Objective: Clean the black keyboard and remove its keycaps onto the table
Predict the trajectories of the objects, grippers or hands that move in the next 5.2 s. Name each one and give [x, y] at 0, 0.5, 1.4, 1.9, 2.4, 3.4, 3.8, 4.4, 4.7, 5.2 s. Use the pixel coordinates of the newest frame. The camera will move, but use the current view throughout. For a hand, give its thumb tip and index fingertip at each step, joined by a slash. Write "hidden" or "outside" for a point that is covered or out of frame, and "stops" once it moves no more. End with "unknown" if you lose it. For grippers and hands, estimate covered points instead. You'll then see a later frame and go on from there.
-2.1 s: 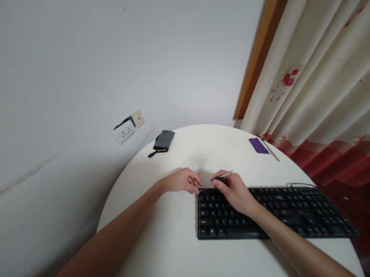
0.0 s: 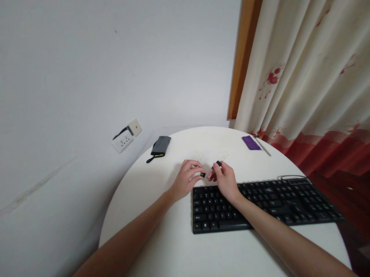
wire keycap puller with black handle: [218, 165] [217, 165] [216, 166] [215, 167] [206, 180] [221, 163] stops
black keycap: [203, 175] [182, 153] stops
black keycap: [206, 189] [206, 189] [206, 189] [206, 189] [206, 189] [210, 171] [213, 174] [190, 150] stops
left hand: [202, 174]/[204, 171] [183, 155]/[184, 153] [183, 156]/[183, 151] [181, 152]/[182, 149] [203, 175]/[204, 177] [212, 175]/[214, 169] [214, 176]/[216, 173] [190, 154]/[190, 151] stops
right hand: [214, 162]/[213, 171] [212, 163]/[211, 172] [211, 164]/[209, 175] [210, 167]/[209, 176] [204, 183]/[206, 189] [218, 162]/[216, 168] [218, 161]/[216, 170] stops

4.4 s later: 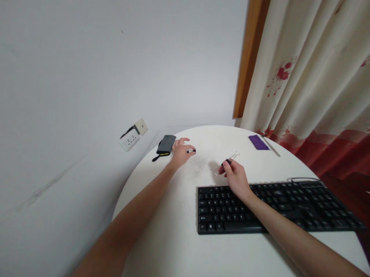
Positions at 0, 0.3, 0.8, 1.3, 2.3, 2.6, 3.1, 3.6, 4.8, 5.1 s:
wire keycap puller with black handle: [228, 162] [227, 162] [226, 163] [226, 163] [226, 164] [226, 164] [225, 164] [224, 164] [220, 179] [220, 177]
left hand: [194, 154]/[194, 151] [194, 155]/[194, 152] [193, 155]/[192, 150] [193, 154]/[193, 150] [193, 154]/[193, 151] [193, 154]/[193, 152] [193, 155]/[193, 152] [193, 152]/[195, 150] [217, 194]/[214, 190] [218, 193]/[214, 189]
right hand: [224, 161]/[221, 170] [223, 162]/[220, 170] [222, 162]/[220, 171] [222, 163]/[219, 171] [221, 163]/[219, 172] [221, 163]/[219, 172] [221, 163]/[219, 173] [220, 164]/[219, 173] [217, 182]/[220, 190] [217, 180]/[221, 188]

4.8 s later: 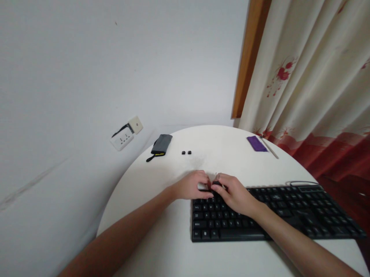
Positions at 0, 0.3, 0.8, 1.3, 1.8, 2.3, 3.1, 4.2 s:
wire keycap puller with black handle: [217, 182] [217, 180] [224, 171] [224, 170] [224, 169] [224, 170] [230, 165] [229, 168]
black keycap: [212, 191] [213, 190] [213, 182] [213, 180] [213, 178] [212, 180] [195, 146] [194, 152]
left hand: [214, 197]/[211, 193] [214, 197]/[211, 192] [214, 185]/[217, 180] [214, 184]/[218, 180] [214, 180]/[218, 179] [213, 182]/[219, 181] [198, 150]/[198, 148] [194, 154]/[195, 147]
right hand: [213, 185]/[217, 193] [214, 183]/[218, 191] [221, 172]/[220, 180] [222, 170]/[220, 176] [222, 170]/[219, 175] [222, 170]/[220, 177] [227, 165]/[225, 171] [226, 167]/[223, 174]

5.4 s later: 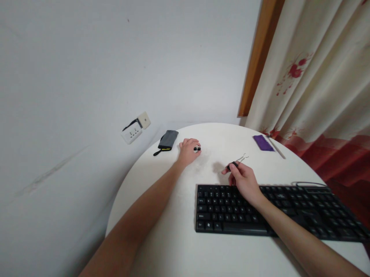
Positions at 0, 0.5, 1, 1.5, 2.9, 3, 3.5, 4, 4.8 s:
left hand: [200, 151]/[201, 148] [200, 151]/[200, 145] [200, 151]/[199, 148] [200, 151]/[198, 148] [196, 151]/[196, 145] [194, 151]/[194, 145] stops

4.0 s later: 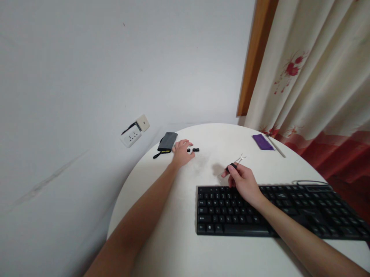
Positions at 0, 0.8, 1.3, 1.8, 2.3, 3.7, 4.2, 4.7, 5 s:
wire keycap puller with black handle: [232, 165] [232, 166] [232, 166] [232, 167] [228, 173] [231, 168] stops
black keycap: [220, 189] [220, 189] [220, 189] [220, 189] [220, 189] [225, 181] [226, 183] [204, 149] [202, 150]
left hand: [193, 153]/[193, 146] [195, 152]/[193, 145] [195, 152]/[194, 145] [180, 142]/[186, 137] [213, 186]/[216, 183] [223, 184]/[227, 180] [228, 186]/[228, 182] [205, 151]/[205, 149] [203, 152]/[203, 149]
right hand: [228, 165]/[226, 175] [228, 166]/[226, 175] [228, 165]/[225, 175] [228, 166]/[226, 174] [225, 173]/[225, 180] [228, 168]/[227, 174] [230, 167]/[231, 176] stops

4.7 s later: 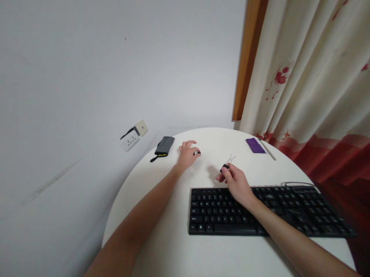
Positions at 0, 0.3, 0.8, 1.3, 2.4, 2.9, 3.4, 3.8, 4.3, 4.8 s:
wire keycap puller with black handle: [225, 168] [223, 168] [223, 169] [223, 170] [223, 169] [223, 170] [222, 170] [222, 169] [223, 169] [232, 162]
left hand: [200, 154]/[200, 153] [198, 155]/[198, 153] [200, 155]/[200, 151] [199, 154]/[198, 152] [198, 155]/[197, 153] [198, 155]/[196, 153] [198, 155]/[196, 153] [197, 155]/[196, 153] [198, 155]/[196, 152] [181, 142]/[184, 139]
right hand: [222, 168]/[221, 175] [222, 169]/[220, 176] [221, 169]/[220, 177] [221, 170]/[219, 178] [220, 170]/[219, 179] [220, 170]/[219, 179] [220, 170]/[219, 179] [220, 170]/[220, 179] [220, 170]/[220, 178] [228, 165]/[228, 170]

